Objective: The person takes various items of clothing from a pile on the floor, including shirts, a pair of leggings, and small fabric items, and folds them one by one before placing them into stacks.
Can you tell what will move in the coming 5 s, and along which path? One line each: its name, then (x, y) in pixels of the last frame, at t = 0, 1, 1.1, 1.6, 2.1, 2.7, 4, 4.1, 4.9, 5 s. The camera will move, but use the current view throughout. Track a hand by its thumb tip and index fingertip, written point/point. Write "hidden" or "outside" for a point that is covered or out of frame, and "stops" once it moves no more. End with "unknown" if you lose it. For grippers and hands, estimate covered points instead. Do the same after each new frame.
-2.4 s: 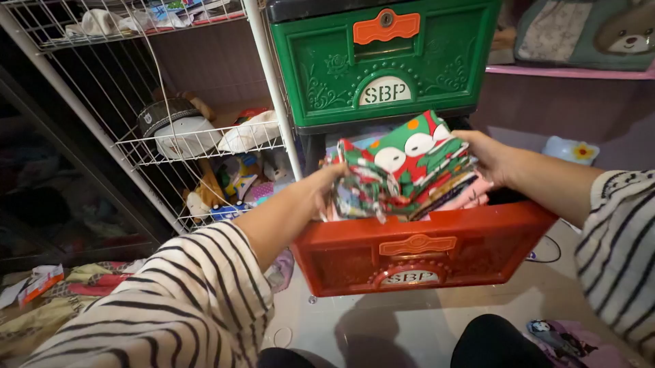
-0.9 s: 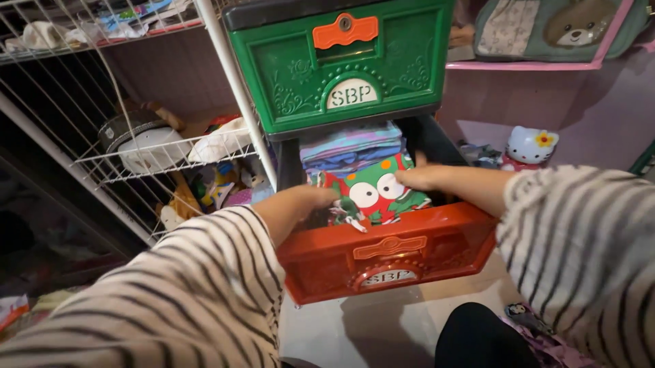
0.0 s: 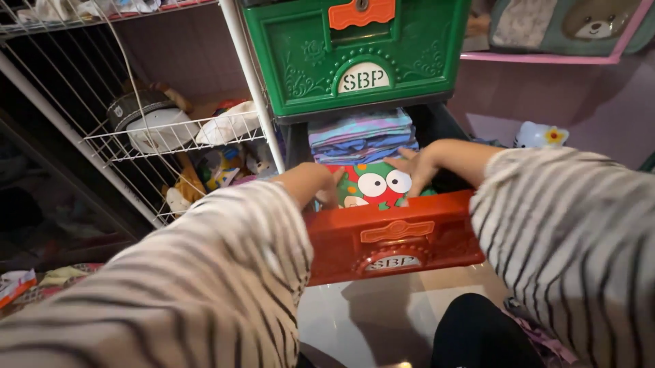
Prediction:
red plastic drawer: (394, 241) (381, 143) (385, 142) (364, 145) (364, 145) hidden hidden hidden hidden hidden
green plastic drawer: (361, 51) (361, 51) (361, 51) (361, 51) (374, 43) (410, 81) (429, 142) (429, 142) hidden hidden
left hand: (347, 214)/(337, 172) (347, 166)/(346, 114) (349, 168)/(346, 119) (360, 173)/(357, 121) (402, 75)/(405, 55) (379, 134)/(401, 47) (535, 278)/(561, 195) (585, 285)/(611, 205) unknown
right hand: (409, 210)/(385, 163) (431, 143)/(435, 122) (432, 146)/(439, 119) (387, 166)/(386, 158) outside/(407, 8) (457, 43)/(442, 39) (577, 236)/(623, 193) (608, 260)/outside unknown

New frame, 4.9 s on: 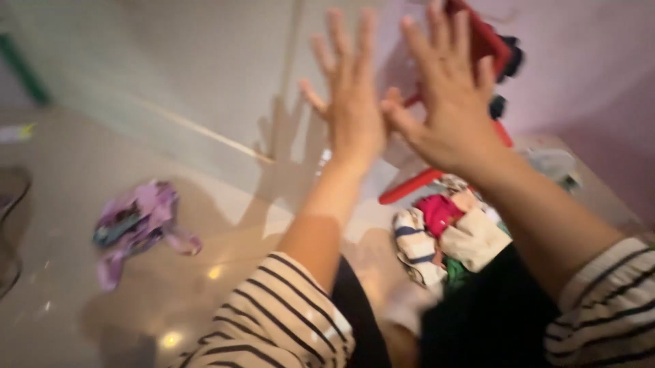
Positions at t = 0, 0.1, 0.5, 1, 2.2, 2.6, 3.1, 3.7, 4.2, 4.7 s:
white door: (194, 72) (194, 72) (252, 67) (347, 66) stops
red plastic chair: (476, 72) (476, 72) (476, 72) (476, 72) (488, 118) (452, 123) (374, 130) (342, 141) (339, 124) (307, 153)
left hand: (391, 95)/(367, 21) (386, 80)/(354, 8) (376, 42)/outside (472, 126)/(466, 121) (458, 38)/(442, 19) (414, 59)/(406, 38) (355, 68)/(350, 63) (356, 132)/(345, 146) (339, 138)/(329, 156) (277, 164)/(270, 174)
right hand: (386, 111)/(411, 27) (411, 127)/(441, 46) (454, 146)/(487, 83) (528, 189)/(558, 141) (562, 248)/(564, 223) (548, 254)/(544, 235) (504, 250)/(498, 235) (467, 259)/(464, 246) (482, 226)/(480, 212) (407, 148)/(401, 132)

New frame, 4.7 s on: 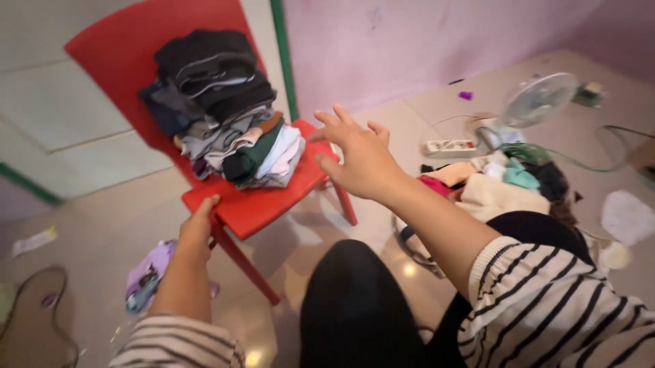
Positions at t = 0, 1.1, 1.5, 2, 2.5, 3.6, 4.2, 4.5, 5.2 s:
red plastic chair: (235, 184) (273, 179) (285, 274) stops
cream shorts: (496, 198) (496, 198) (496, 198) (501, 208) (492, 228) (419, 322) (417, 317) (425, 317) (426, 345)
purple and orange North Face garment: hidden hidden hidden hidden hidden (500, 215) (500, 215) (499, 209) (504, 231)
left hand: (214, 200)/(213, 210) (335, 181)/(325, 149) (342, 186)/(332, 149) (459, 223)/(462, 218) (468, 269)/(464, 221) (395, 343)/(390, 342) (427, 317)/(416, 289) (429, 313)/(412, 285) (452, 255)/(452, 253)
right hand: (320, 162)/(311, 146) (455, 235)/(458, 192) (571, 224)/(565, 211) (512, 252)/(498, 243) (496, 228)/(491, 229) (441, 323)/(434, 319) (442, 315)/(430, 293) (497, 213)/(524, 210) (514, 198)/(503, 200)

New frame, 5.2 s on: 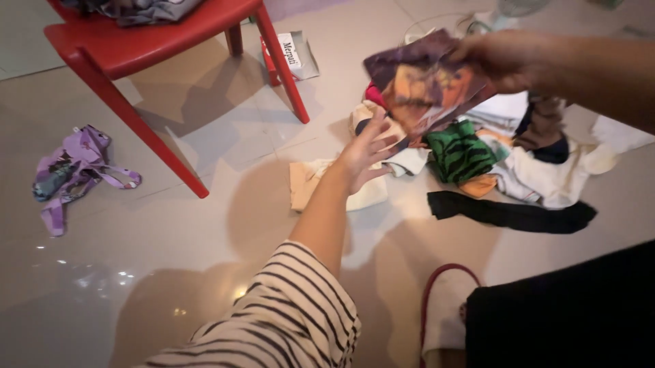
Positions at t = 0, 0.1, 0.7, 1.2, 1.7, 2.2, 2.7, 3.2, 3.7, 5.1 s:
cream shorts: (333, 185) (333, 185) (333, 185) (333, 185) (333, 185) (311, 184) (306, 181) stops
purple and orange North Face garment: (428, 85) (420, 108) (394, 162) (390, 163) (405, 164) (403, 194) stops
pink-brown patterned garment: (419, 121) (419, 121) (419, 121) (419, 121) (419, 121) (427, 129) (422, 70) (398, 105) (393, 94) (398, 187)
left hand: (377, 118)/(386, 127) (391, 108)/(407, 107) (374, 130)/(378, 147) (392, 125)/(387, 126) (383, 138)/(395, 145) (355, 184)/(348, 184) (391, 111)/(356, 95) (401, 92)/(412, 92) (359, 70)/(378, 86) (377, 199)/(379, 190)
right hand: (451, 58)/(444, 66) (433, 82)/(428, 93) (402, 127)/(391, 137) (394, 132)/(386, 142) (415, 166)/(405, 168) (414, 144)/(421, 138) (453, 20)/(433, 31) (429, 66)/(437, 64) (422, 64)/(410, 72) (414, 178)/(411, 183)

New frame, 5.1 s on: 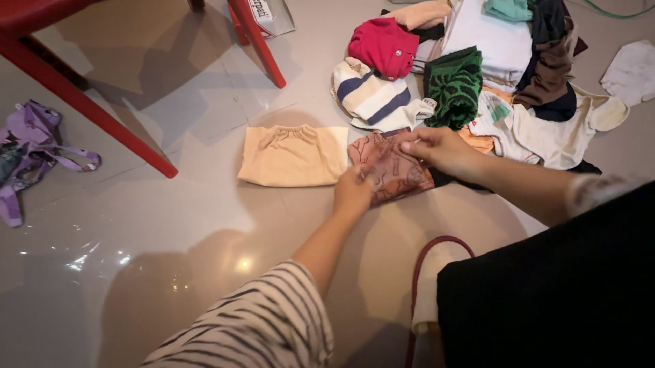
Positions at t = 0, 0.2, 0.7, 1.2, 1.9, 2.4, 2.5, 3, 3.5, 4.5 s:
pink-brown patterned garment: (391, 166) (396, 169) (394, 174) (397, 172) (409, 170) (411, 173) (413, 172) stops
stack of folded white clothes: (489, 39) (489, 39) (489, 39) (489, 39) (494, 32) (501, 43) (503, 38) (500, 37) outside (361, 115)
small mint green cloth: (509, 9) (509, 9) (509, 9) (509, 9) (509, 9) (520, 9) (525, 5) (522, 3) (509, 2) (470, 1)
left hand: (371, 177)/(373, 168) (375, 166)/(368, 168) (382, 175)/(365, 184) (384, 174)/(373, 178) (402, 189)/(392, 167) (399, 179)/(386, 163) (398, 181)/(382, 162) (397, 191)/(392, 177) (430, 127)/(418, 115) (315, 92)/(316, 92)
right hand: (410, 152)/(407, 158) (410, 158)/(408, 156) (404, 174)/(411, 168) (423, 166)/(423, 151) (495, 90)/(507, 37) (534, 48)/(541, 54) (533, 46)/(533, 68) (517, 42)/(522, 69) outside (401, 109)/(390, 102)

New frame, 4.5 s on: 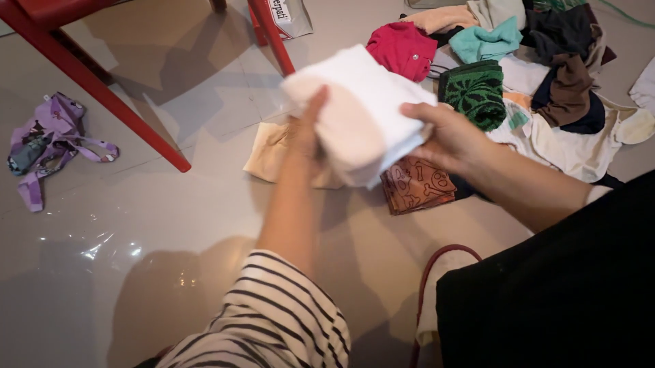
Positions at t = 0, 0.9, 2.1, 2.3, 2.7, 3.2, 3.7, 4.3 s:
stack of folded white clothes: (358, 114) (317, 151) (330, 143) stops
folded white garment: (524, 76) (524, 76) (589, 36) (548, 17) (519, 21) (558, 3) (415, 37) (435, 141)
brown garment: (566, 90) (572, 77) (538, 41) (546, 38) (542, 40) (488, 92) stops
left hand: (320, 90)/(323, 91) (277, 129)/(267, 145) (311, 81)/(309, 74) (383, 66)/(391, 62) (431, 56)/(452, 60) (411, 59)/(436, 61) (374, 67)/(434, 65) (372, 108)/(390, 101)
right hand: (407, 111)/(396, 103) (518, 77)/(520, 67) outside/(590, 8) outside outside/(508, 8) (518, 5)/(505, 21) (474, 90)/(462, 94) (455, 123)/(428, 122)

